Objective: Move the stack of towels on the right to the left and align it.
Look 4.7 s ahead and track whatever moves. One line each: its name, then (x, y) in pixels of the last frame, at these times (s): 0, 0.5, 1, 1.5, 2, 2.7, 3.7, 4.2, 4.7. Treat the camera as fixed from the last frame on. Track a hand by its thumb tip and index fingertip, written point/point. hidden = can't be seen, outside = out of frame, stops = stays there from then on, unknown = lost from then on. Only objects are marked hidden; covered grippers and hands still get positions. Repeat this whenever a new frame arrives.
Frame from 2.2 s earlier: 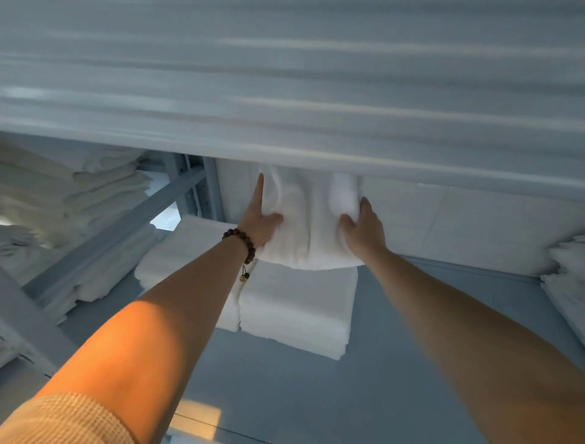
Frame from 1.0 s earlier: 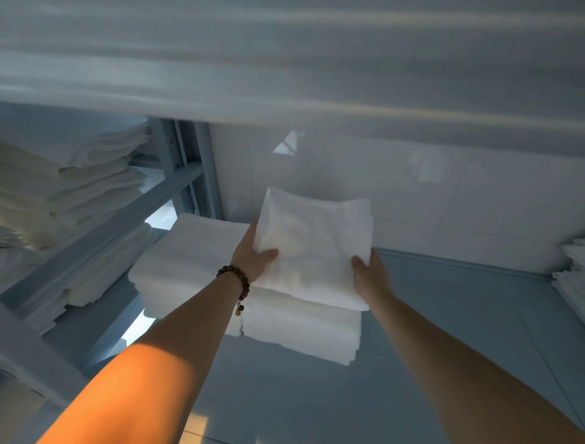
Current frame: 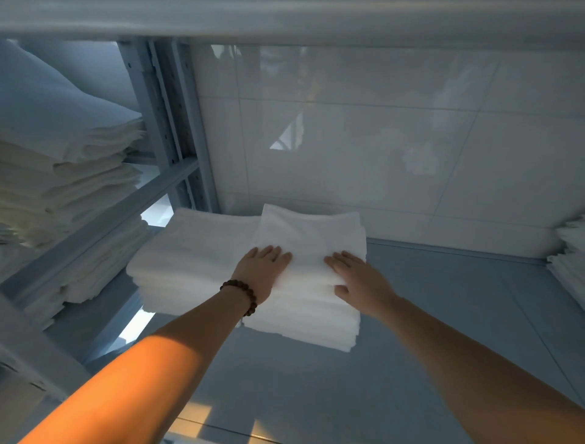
left hand: (263, 270)/(289, 246) (271, 266)/(288, 241) (270, 274)/(298, 239) (270, 270)/(296, 242) (317, 297)/(313, 261) (351, 307)/(346, 276) (286, 264)/(242, 287) (315, 267)/(276, 295) (338, 281)/(299, 300)
right hand: (336, 284)/(327, 254) (347, 275)/(333, 248) (351, 301)/(333, 255) (355, 297)/(339, 258) (365, 264)/(370, 253) (354, 269)/(336, 273) (353, 255)/(354, 255) (351, 260)/(338, 266) (359, 275)/(343, 285)

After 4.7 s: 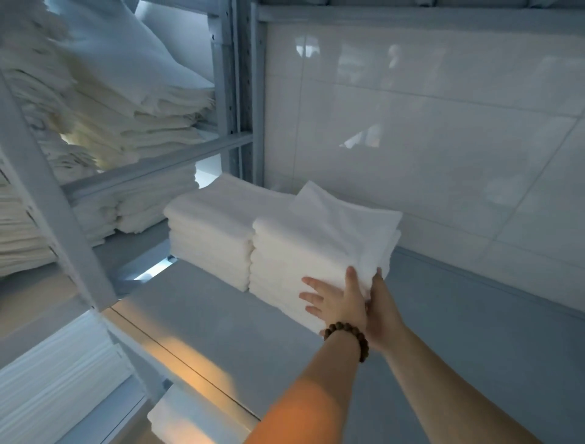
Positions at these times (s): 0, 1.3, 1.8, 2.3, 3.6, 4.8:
left hand: (347, 267)/(304, 278) (173, 246)/(169, 241) (175, 214)/(153, 216) (173, 201)/(174, 207) (180, 204)/(172, 206) (242, 199)/(244, 184)
right hand: (373, 268)/(356, 278) (203, 272)/(215, 268) (203, 265)/(196, 233) (200, 255)/(187, 224) (201, 253)/(203, 221) (279, 192)/(288, 193)

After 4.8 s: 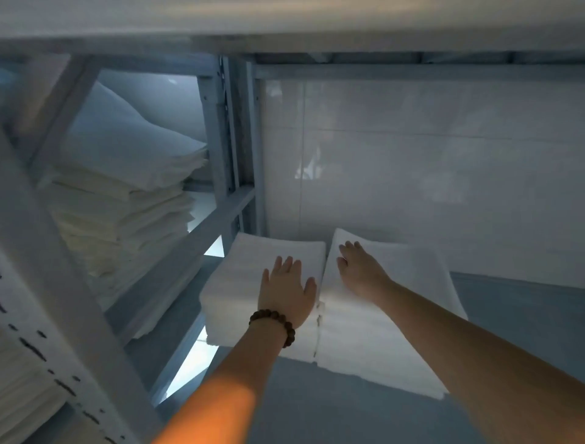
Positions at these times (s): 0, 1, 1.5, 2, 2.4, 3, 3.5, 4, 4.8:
left hand: (308, 273)/(296, 254) (393, 290)/(366, 266) (398, 289)/(369, 274) (437, 328)/(420, 295) (414, 291)/(403, 284) (371, 258)/(350, 245) (392, 290)/(377, 271) (430, 360)/(429, 318) (438, 342)/(431, 309)
right hand: (341, 256)/(342, 252) (417, 261)/(415, 249) (420, 282)/(416, 266) (449, 311)/(424, 311) (464, 280)/(455, 275) (382, 269)/(386, 251) (395, 298)/(401, 273) (455, 311)/(424, 312) (444, 315)/(417, 311)

